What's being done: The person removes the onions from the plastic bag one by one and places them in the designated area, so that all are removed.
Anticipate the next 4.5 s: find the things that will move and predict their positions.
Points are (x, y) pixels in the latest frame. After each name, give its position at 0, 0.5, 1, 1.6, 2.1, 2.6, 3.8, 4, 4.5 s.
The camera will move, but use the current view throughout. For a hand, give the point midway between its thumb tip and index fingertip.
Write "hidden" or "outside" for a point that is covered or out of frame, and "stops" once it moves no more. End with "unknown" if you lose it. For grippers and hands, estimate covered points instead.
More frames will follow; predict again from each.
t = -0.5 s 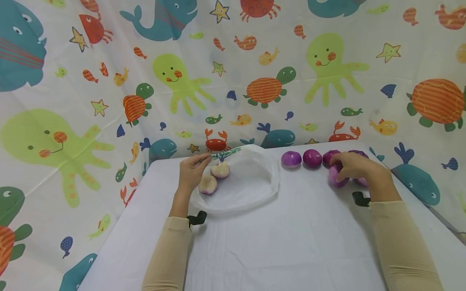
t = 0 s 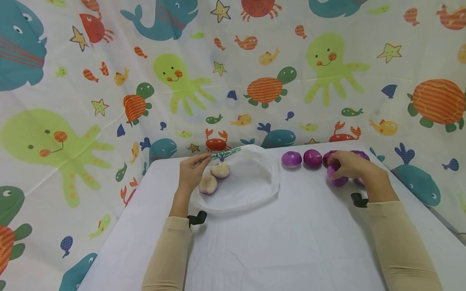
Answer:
right hand: (326, 172) (327, 174) (332, 174) (330, 170) (317, 157) (299, 156) (256, 167) (247, 173) (232, 180)

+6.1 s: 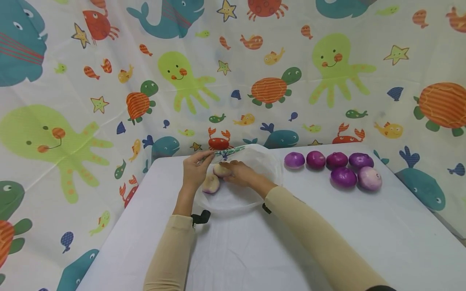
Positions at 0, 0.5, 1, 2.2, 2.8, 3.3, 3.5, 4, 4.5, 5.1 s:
pale cream and purple onion: (222, 170) (222, 170) (221, 172) (226, 175) (228, 176) (235, 176) (240, 175) (244, 178) (247, 173) (253, 161)
right hand: (218, 171) (218, 173) (217, 174) (219, 177) (221, 178) (228, 178) (233, 177) (237, 181) (240, 175) (247, 163)

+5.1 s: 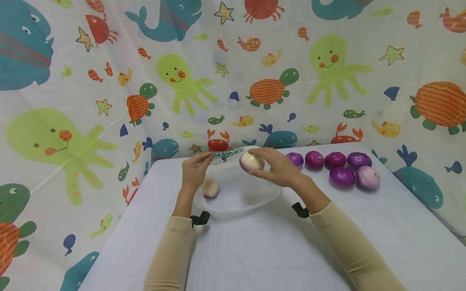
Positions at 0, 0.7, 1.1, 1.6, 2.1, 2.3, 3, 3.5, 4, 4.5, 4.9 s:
pale cream and purple onion: (251, 162) (269, 150) (275, 149) (284, 149) (296, 151) (298, 152) (304, 157) (309, 163) (312, 169) (313, 172) (313, 173)
right hand: (245, 163) (262, 151) (268, 151) (278, 151) (291, 152) (293, 154) (297, 157) (302, 163) (305, 171) (307, 173) (307, 174)

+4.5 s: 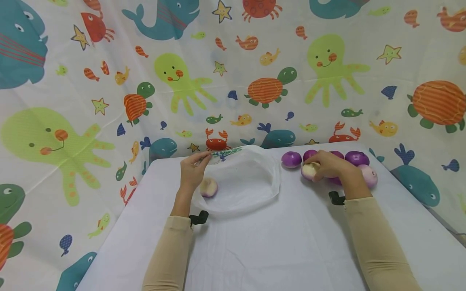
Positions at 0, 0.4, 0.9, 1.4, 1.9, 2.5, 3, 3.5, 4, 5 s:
right hand: (305, 172) (305, 173) (306, 172) (304, 171) (299, 165) (286, 150) (273, 157) (259, 163) (248, 169) (224, 182)

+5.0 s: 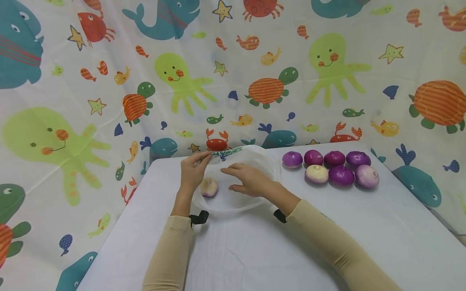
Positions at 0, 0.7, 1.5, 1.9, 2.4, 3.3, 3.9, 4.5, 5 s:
pale cream and purple onion: (209, 188) (209, 188) (209, 188) (209, 188) (209, 188) (210, 188) (224, 184) (243, 168) (254, 158)
right hand: (221, 181) (212, 186) (207, 188) (204, 187) (202, 189) (203, 190) (216, 187) (235, 173) (248, 161)

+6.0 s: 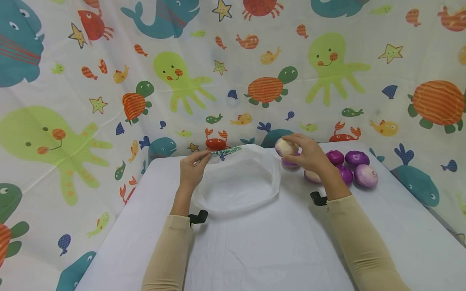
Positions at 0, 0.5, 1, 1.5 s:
pale cream and purple onion: (286, 147) (292, 155) (291, 164) (291, 170)
right hand: (280, 148) (286, 154) (285, 164) (284, 171)

